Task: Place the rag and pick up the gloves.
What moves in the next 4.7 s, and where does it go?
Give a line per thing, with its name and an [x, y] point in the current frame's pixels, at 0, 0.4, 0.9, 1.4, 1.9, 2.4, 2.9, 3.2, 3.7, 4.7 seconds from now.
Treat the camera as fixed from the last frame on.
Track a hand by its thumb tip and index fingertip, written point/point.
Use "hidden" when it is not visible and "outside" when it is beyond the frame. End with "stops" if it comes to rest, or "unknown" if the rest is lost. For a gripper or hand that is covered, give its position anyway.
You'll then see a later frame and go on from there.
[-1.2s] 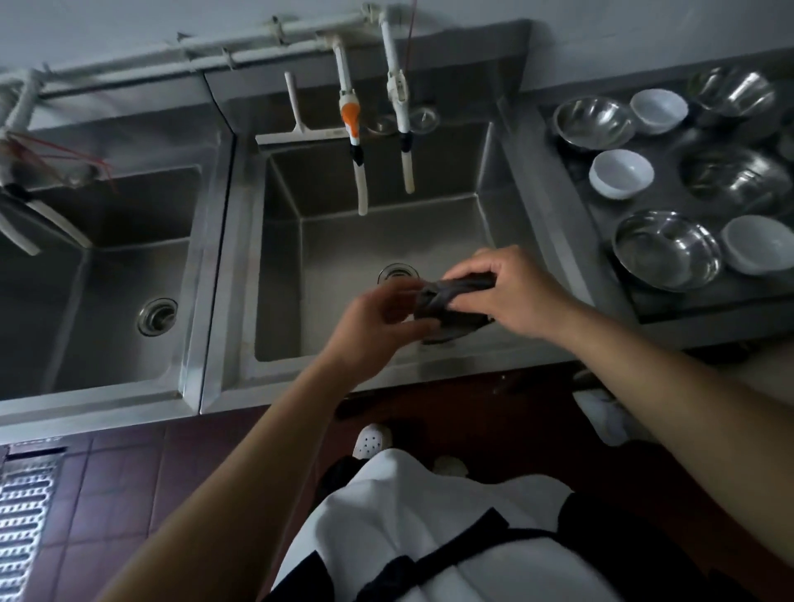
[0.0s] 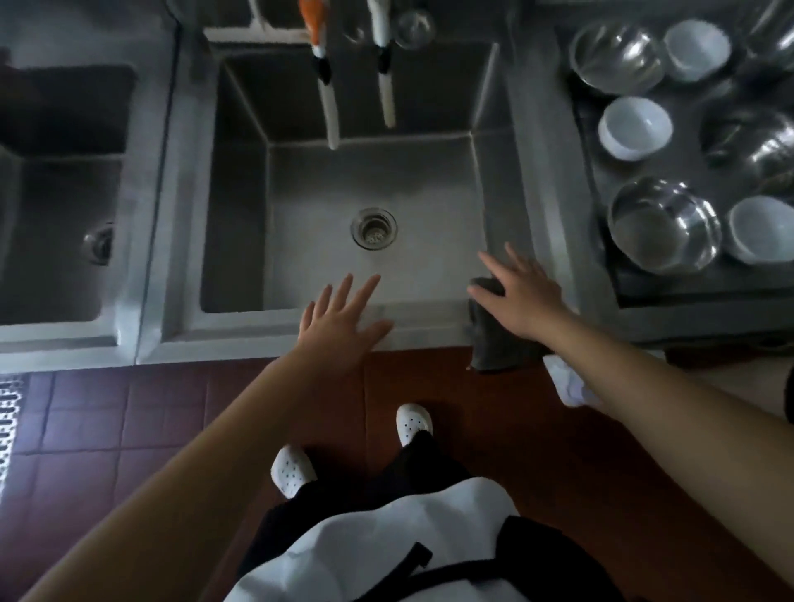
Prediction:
left hand: [385, 316]/[369, 268] outside outside outside outside outside outside outside outside outside
right hand: [463, 285]/[476, 250] outside outside outside outside outside outside outside outside outside

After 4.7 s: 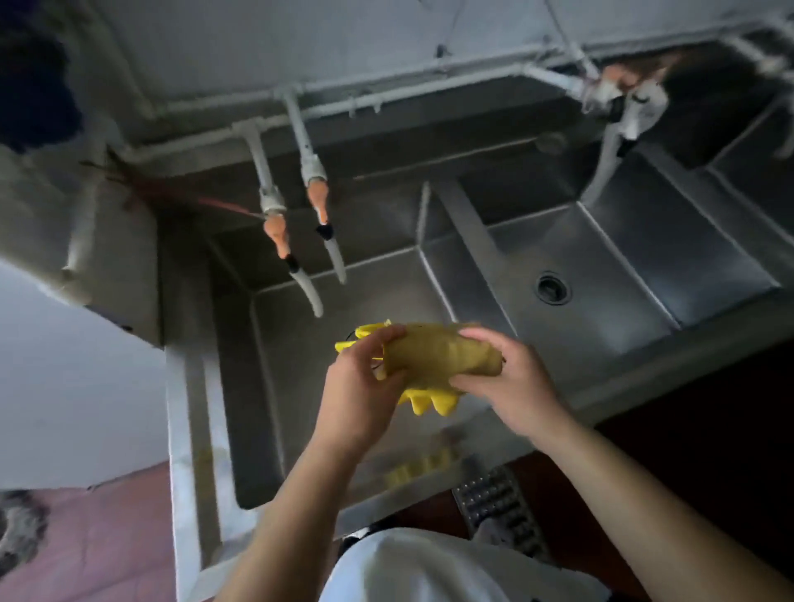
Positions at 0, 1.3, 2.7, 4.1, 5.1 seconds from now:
yellow rubber gloves with yellow cloth: [424, 362] outside outside outside outside
left hand: [412, 375]/[415, 328] outside outside outside outside
right hand: [447, 384]/[455, 338] outside outside outside outside

